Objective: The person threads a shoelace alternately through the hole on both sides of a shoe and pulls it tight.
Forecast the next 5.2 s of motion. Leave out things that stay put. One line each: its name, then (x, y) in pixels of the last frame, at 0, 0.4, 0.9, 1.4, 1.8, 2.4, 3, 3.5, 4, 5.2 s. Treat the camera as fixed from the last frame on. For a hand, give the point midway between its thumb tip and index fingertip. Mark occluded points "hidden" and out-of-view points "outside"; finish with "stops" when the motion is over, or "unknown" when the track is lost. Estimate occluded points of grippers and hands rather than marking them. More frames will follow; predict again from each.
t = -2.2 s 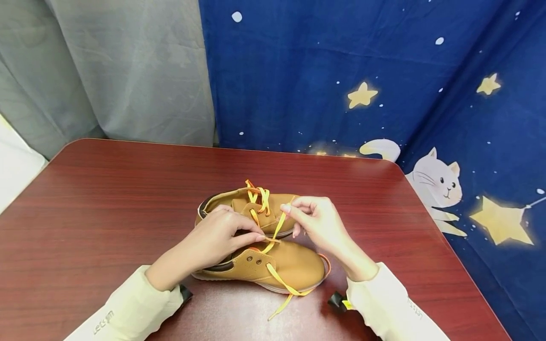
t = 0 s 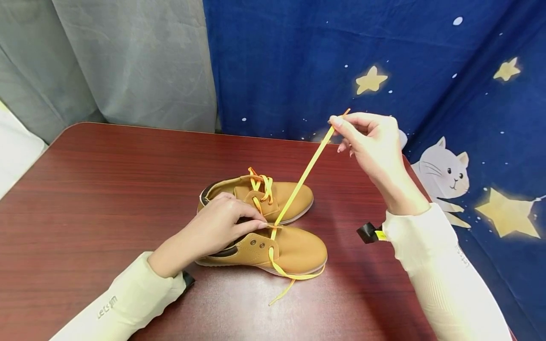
left hand: (260, 228) (261, 224) (250, 229) (248, 234) (250, 237) (251, 240) (253, 243) (252, 243) (249, 243) (244, 247)
right hand: (326, 122) (323, 140) (319, 174) (312, 197) (305, 205) (291, 225) (273, 239) (261, 245) (259, 247) (260, 256)

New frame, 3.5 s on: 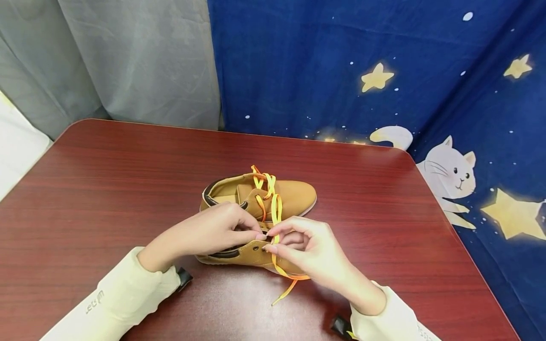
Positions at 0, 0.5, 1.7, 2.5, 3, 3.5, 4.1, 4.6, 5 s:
yellow-orange shoelace: (276, 239) (276, 226) (276, 236) (276, 236) (275, 234) (273, 236) (272, 236) (274, 240) (273, 241)
left hand: (254, 241) (252, 241) (246, 245) (256, 244) (252, 240) (253, 234) (256, 220) (256, 226) (256, 220)
right hand: (263, 244) (261, 246) (262, 255) (259, 257) (260, 257) (263, 259) (264, 252) (273, 245) (270, 247)

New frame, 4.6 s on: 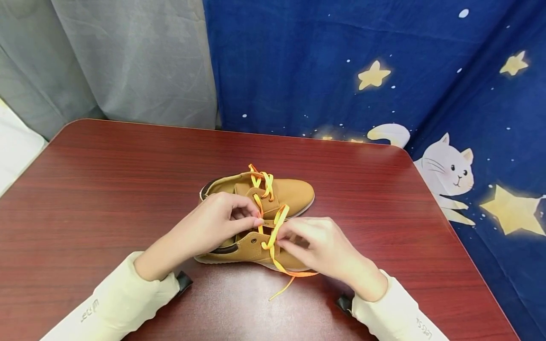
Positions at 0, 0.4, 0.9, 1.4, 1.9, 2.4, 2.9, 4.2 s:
left hand: (254, 225) (253, 219) (246, 206) (237, 194) (230, 184) (223, 177) (213, 171) (222, 175)
right hand: (271, 244) (268, 246) (270, 249) (268, 249) (269, 249) (270, 249) (271, 247) (313, 281)

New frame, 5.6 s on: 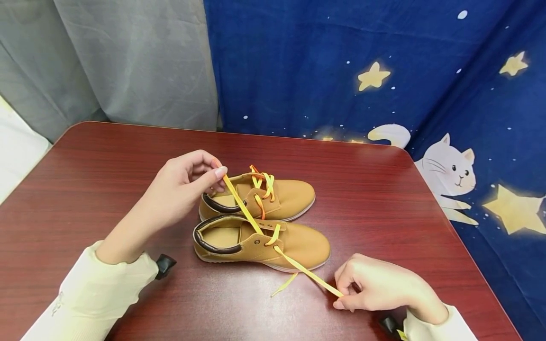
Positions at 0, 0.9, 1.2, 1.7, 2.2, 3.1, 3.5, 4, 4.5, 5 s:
left hand: (220, 173) (222, 176) (222, 179) (225, 197) (221, 201) (217, 204) (224, 206) (254, 223) (261, 227) (260, 224)
right hand: (341, 308) (313, 292) (303, 301) (291, 300) (299, 300) (312, 282) (316, 269) (308, 247) (300, 234) (296, 226)

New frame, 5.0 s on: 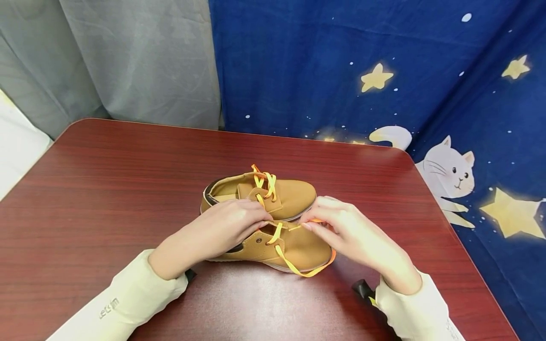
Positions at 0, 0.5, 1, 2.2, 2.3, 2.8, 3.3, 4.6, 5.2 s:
right hand: (299, 228) (284, 209) (278, 213) (275, 215) (276, 215) (272, 218) (273, 217) (268, 212) (265, 213)

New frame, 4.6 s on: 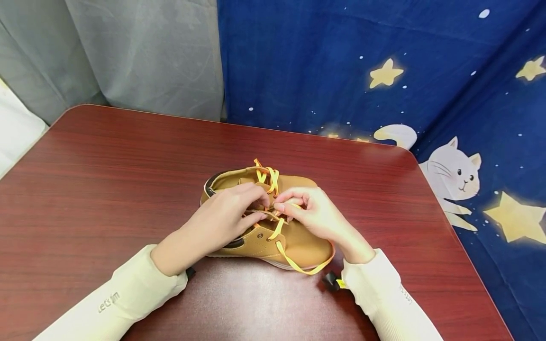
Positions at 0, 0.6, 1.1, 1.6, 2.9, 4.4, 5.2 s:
yellow-orange shoelace: (280, 246) (280, 247) (281, 248) (284, 247) (287, 246) (282, 225) (277, 221)
left hand: (261, 213) (259, 222) (262, 226) (267, 227) (257, 225) (217, 205) (131, 254)
right hand: (270, 209) (267, 210) (264, 210) (265, 208) (285, 215) (283, 220) (282, 220)

